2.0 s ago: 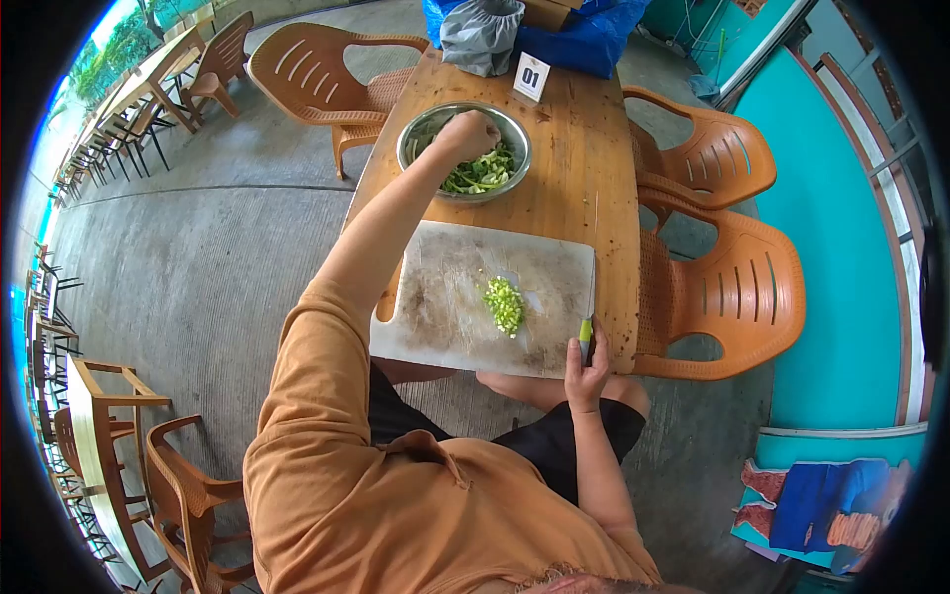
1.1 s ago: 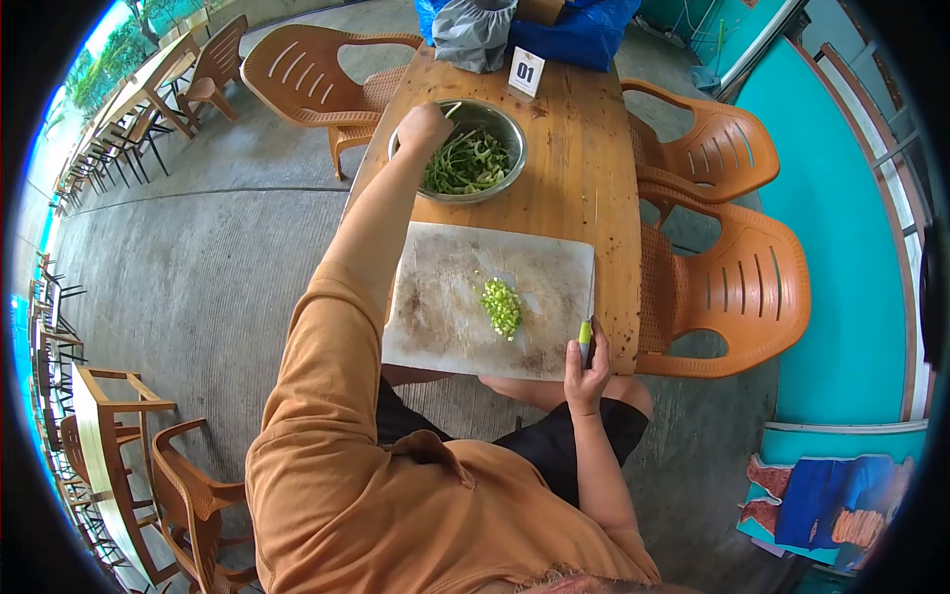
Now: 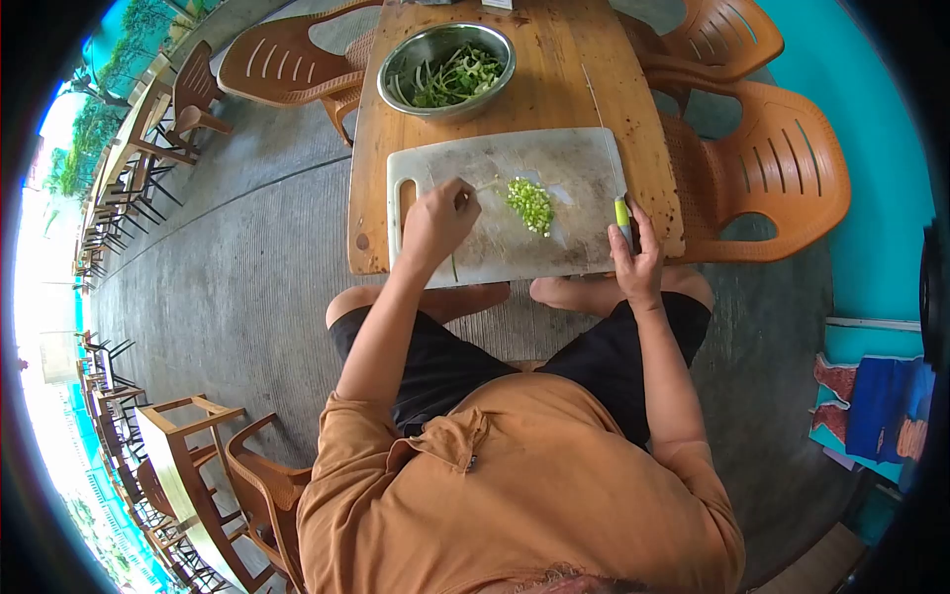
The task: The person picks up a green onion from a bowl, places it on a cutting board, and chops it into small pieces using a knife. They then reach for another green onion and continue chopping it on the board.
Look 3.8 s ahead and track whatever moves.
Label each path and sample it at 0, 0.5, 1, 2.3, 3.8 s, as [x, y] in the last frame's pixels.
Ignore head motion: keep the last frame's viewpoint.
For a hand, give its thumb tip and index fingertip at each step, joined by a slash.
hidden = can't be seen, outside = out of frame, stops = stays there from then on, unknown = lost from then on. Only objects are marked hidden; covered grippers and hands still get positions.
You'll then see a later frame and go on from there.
knife with green and grey handle: [617, 190] [532, 255] [549, 252] [539, 272] [535, 274]
green onion stalk: [453, 212] [446, 232] [462, 236] [481, 244] [481, 255]
left hand: [472, 195]/[467, 190] [457, 214]/[452, 212] [477, 218]/[472, 214] [499, 209]/[495, 204] [498, 213]/[491, 207]
right hand: [613, 225]/[624, 199] [553, 307]/[553, 274] [567, 295]/[563, 267] [556, 325]/[561, 288] [554, 327]/[555, 297]

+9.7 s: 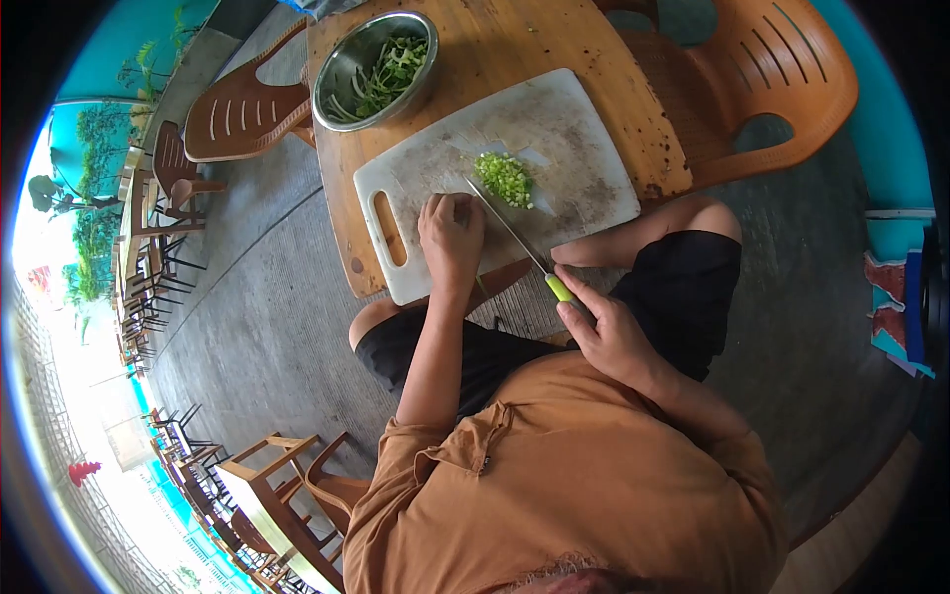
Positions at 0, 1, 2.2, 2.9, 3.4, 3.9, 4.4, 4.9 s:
knife with green and grey handle: [531, 255] [516, 244] [522, 255] [522, 247] [522, 257] [505, 238] [524, 251] [520, 254]
right hand: [560, 305]/[558, 267] [545, 286]/[541, 251] [554, 304]/[549, 267] [552, 295]/[551, 254] [554, 307]/[549, 270] [534, 283]/[532, 245] [554, 302]/[551, 264] [552, 303]/[547, 265]

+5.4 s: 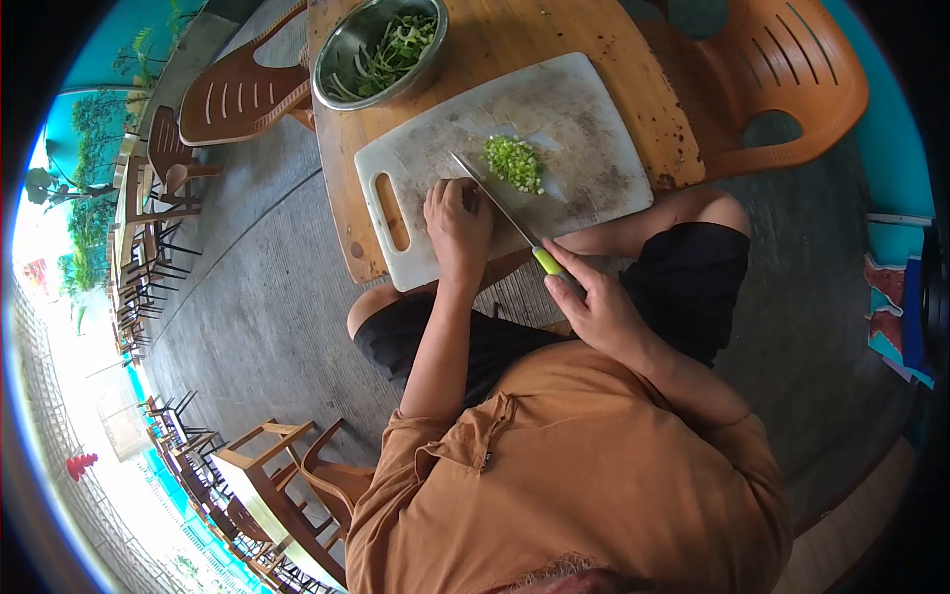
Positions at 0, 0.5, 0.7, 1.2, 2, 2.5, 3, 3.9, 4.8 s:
knife with green and grey handle: [520, 229] [531, 244] [536, 246] [528, 234] [535, 239] [530, 241] [520, 234] [534, 243] [537, 244]
right hand: [548, 278]/[546, 238] [565, 296]/[561, 254] [569, 295]/[562, 255] [560, 282]/[554, 248] [569, 289]/[564, 249] [562, 294]/[557, 258] [550, 283]/[549, 241] [566, 291]/[559, 255] [570, 294]/[566, 250]

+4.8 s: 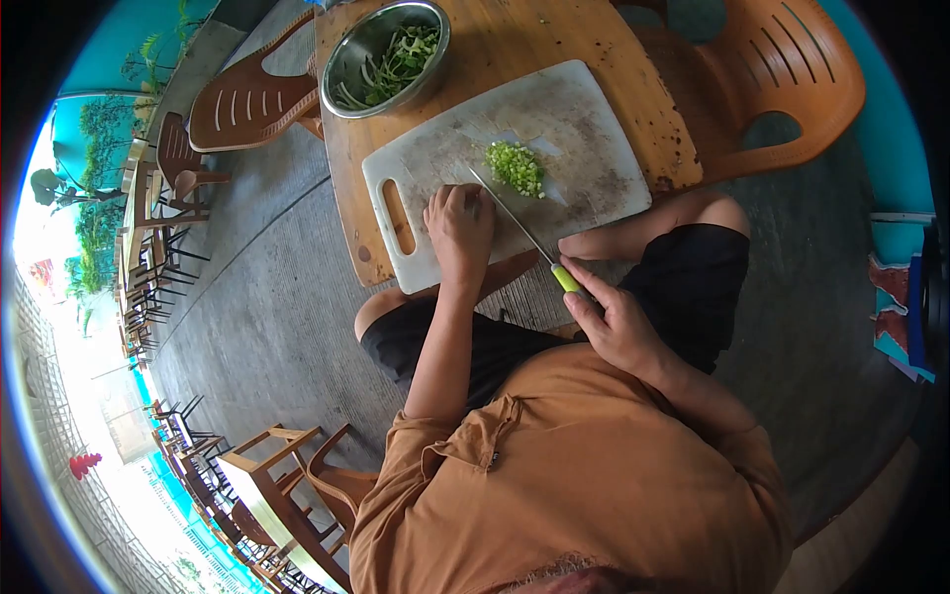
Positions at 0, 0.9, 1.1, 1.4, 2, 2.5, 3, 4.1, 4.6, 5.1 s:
knife with green and grey handle: [537, 245] [519, 235] [530, 244] [535, 244] [526, 238] [533, 244] [533, 248] [534, 244] [531, 247] [526, 241]
right hand: [569, 293]/[566, 251] [548, 281]/[547, 242] [559, 291]/[557, 251] [568, 292]/[564, 253] [555, 285]/[554, 248] [564, 294]/[561, 256] [566, 298]/[561, 260] [567, 295]/[564, 256] [564, 296]/[558, 264] [555, 289]/[555, 249]

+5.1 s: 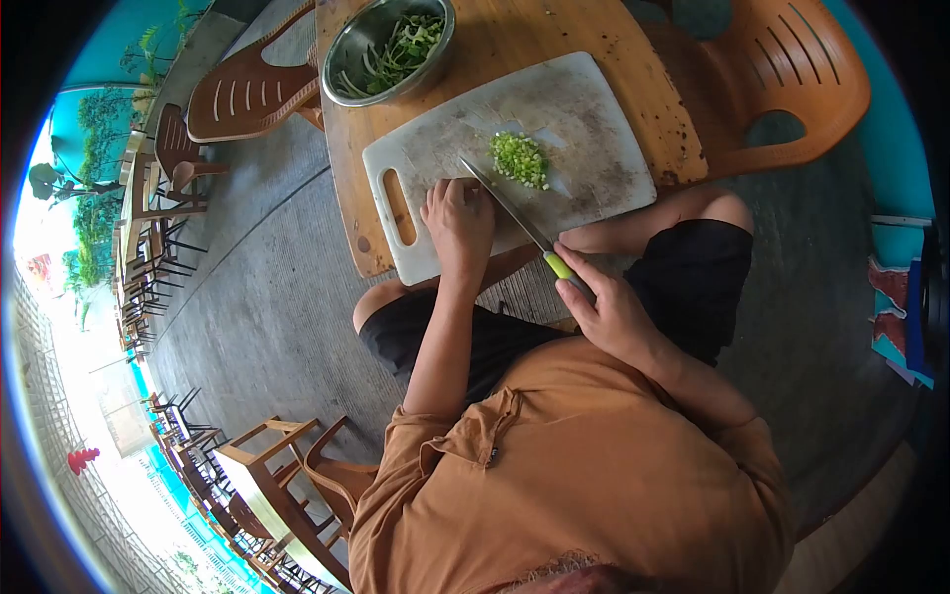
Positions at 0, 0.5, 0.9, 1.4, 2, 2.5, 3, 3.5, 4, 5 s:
right hand: [559, 282]/[559, 242] [571, 291]/[566, 254] [568, 283]/[563, 249] [562, 281]/[560, 241] [572, 290]/[566, 253] [553, 272]/[550, 241] [567, 286]/[563, 246] [572, 288]/[566, 251] [561, 279]/[559, 242] [574, 297]/[569, 259]

